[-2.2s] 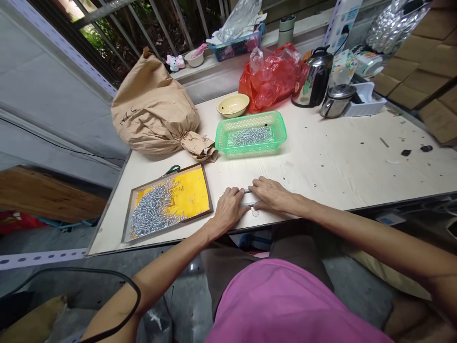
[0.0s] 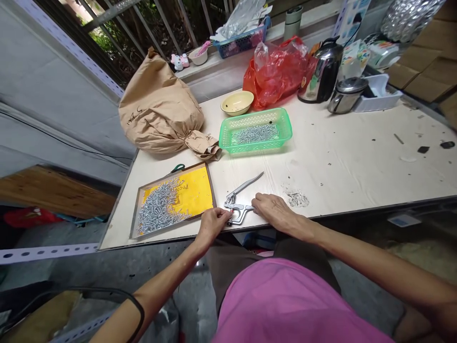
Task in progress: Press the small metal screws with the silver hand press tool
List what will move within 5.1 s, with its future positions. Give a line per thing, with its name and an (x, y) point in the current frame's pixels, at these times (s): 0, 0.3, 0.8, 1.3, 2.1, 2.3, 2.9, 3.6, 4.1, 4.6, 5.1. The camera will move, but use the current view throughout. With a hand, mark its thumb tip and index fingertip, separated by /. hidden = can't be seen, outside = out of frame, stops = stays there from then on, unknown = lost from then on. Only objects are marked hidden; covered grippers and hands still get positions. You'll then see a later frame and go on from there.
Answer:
silver hand press tool: (243, 202) (242, 203) (242, 206) (243, 206) (253, 200) (254, 199) (238, 211) (236, 211) (241, 207) stops
small metal screw: hidden hidden hidden hidden hidden hidden hidden hidden (188, 183) (232, 215) (233, 218)
left hand: (234, 212)/(230, 220) (234, 212)/(226, 224) (236, 219)/(228, 227) (235, 215)/(231, 218) (254, 205)/(250, 202) (255, 207)/(254, 198) (269, 239)/(272, 228) (178, 186)/(182, 191) (187, 185)/(189, 188) (234, 212)/(231, 220) (237, 217)/(228, 227)
right hand: (258, 207)/(256, 209) (258, 207)/(257, 210) (255, 217)/(245, 188) (253, 213)/(252, 198) (258, 203)/(260, 203) (260, 207)/(261, 195) (240, 206)/(241, 206) (244, 136)/(239, 121) (255, 216)/(255, 216) (260, 212)/(260, 213) (260, 211)/(261, 213)

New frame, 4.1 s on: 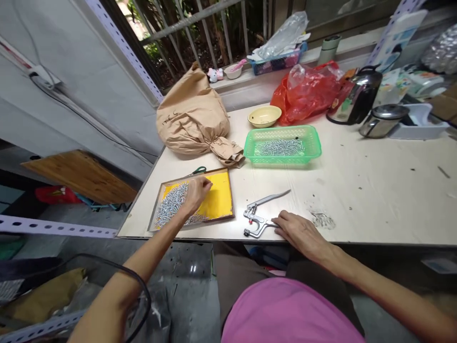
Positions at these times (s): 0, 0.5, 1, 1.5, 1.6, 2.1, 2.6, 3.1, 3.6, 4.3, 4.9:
silver hand press tool: (264, 215) (265, 215) (265, 214) (265, 215) (265, 214) (268, 214) (274, 210) (273, 207) (262, 214) stops
small metal screw: (211, 184) (252, 222) (253, 225) (253, 228) (253, 228) hidden hidden hidden hidden (254, 155) hidden
left hand: (210, 186)/(211, 188) (255, 220)/(250, 227) (257, 226)/(247, 234) (258, 228)/(249, 234) (258, 228)/(249, 233) (268, 227)/(264, 216) (277, 217)/(273, 209) (278, 215)/(278, 205) (298, 243)/(296, 223) (267, 224)/(264, 206) (203, 190)/(205, 187)
right hand: (277, 227)/(276, 228) (282, 224)/(281, 226) (282, 223)/(282, 226) (279, 228)/(273, 198) (278, 226)/(272, 197) (278, 223)/(278, 207) (280, 214)/(280, 209) (279, 212)/(279, 201) (266, 199)/(266, 201) (259, 160)/(251, 156) (276, 186)/(271, 180)

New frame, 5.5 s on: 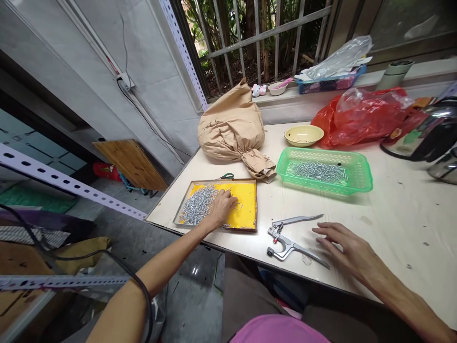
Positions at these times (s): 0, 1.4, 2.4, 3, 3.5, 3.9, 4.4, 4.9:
silver hand press tool: (289, 240) (292, 234) (290, 237) (296, 239) (303, 238) (302, 236) (300, 238) (295, 236)
small metal screw: hidden (278, 241) (277, 248) hidden hidden hidden hidden (282, 250)
left hand: (236, 202)/(236, 204) (283, 239)/(273, 245) (286, 251)/(272, 254) (294, 252)/(294, 236) (303, 249)/(303, 234) (307, 246)/(301, 239) (304, 249)/(299, 231) (295, 221)/(293, 226)
right hand: (322, 240)/(313, 233) (315, 252)/(309, 251) (306, 255)/(301, 217) (309, 249)/(309, 235) (309, 249)/(312, 241) (316, 246)/(312, 248) (312, 247)/(312, 235) (314, 248)/(311, 228)

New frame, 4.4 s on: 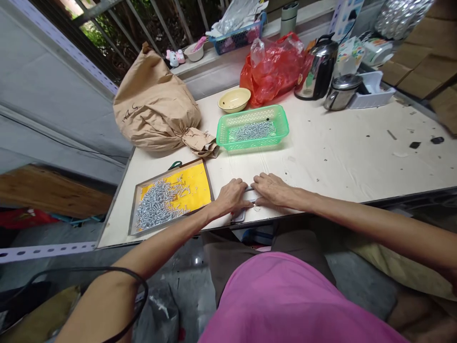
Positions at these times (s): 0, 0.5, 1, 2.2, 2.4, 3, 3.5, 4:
left hand: (253, 205)/(247, 193) (240, 187)/(240, 192) (224, 196)/(231, 192) (235, 212)/(232, 222) (234, 212)/(233, 221) (227, 204)/(230, 203) (257, 208)/(259, 188) (258, 204)/(256, 200)
right hand: (257, 202)/(256, 192) (259, 201)/(254, 186) (259, 199)/(254, 186) (259, 203)/(256, 190) (259, 204)/(256, 188) (259, 202)/(260, 194) (262, 206)/(258, 194) (262, 200)/(263, 202)

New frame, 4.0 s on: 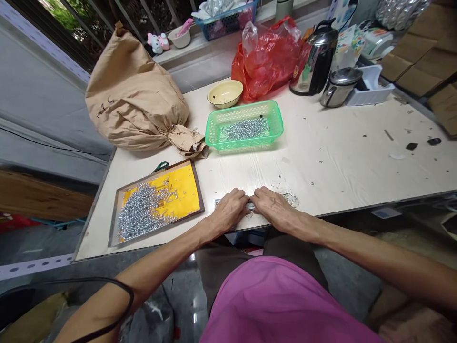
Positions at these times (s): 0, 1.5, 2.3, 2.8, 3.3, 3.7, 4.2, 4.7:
silver hand press tool: (249, 203) (234, 211) (241, 214) (240, 214) (239, 215) (239, 210) stops
left hand: (250, 210)/(248, 206) (219, 221)/(218, 226) (218, 224)/(215, 231) (214, 222)/(215, 222) (217, 222)/(218, 216) (222, 223)/(221, 216) (221, 221)/(223, 225) (217, 216)/(223, 226)
right hand: (255, 206)/(255, 208) (254, 194)/(249, 195) (257, 193)/(254, 194) (258, 193)/(255, 194) (247, 198)/(240, 195) (223, 221)/(220, 220) (224, 219)/(219, 220) (223, 215)/(219, 218)

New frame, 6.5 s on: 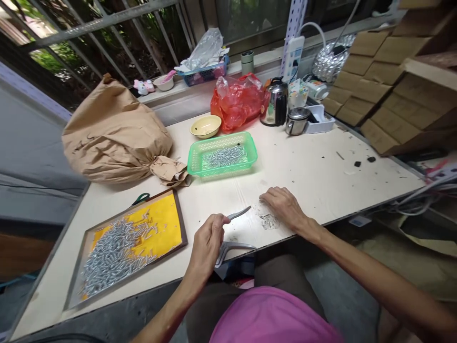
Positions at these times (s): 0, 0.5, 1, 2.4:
small metal screw: hidden (260, 199) (258, 207) (267, 209)
left hand: (223, 215)/(231, 224) (246, 217)/(248, 215) (256, 210)/(256, 225) (267, 210)/(264, 223)
right hand: (264, 197)/(261, 201) (264, 201)/(262, 202) (263, 210)/(259, 211) (273, 204)/(270, 217)

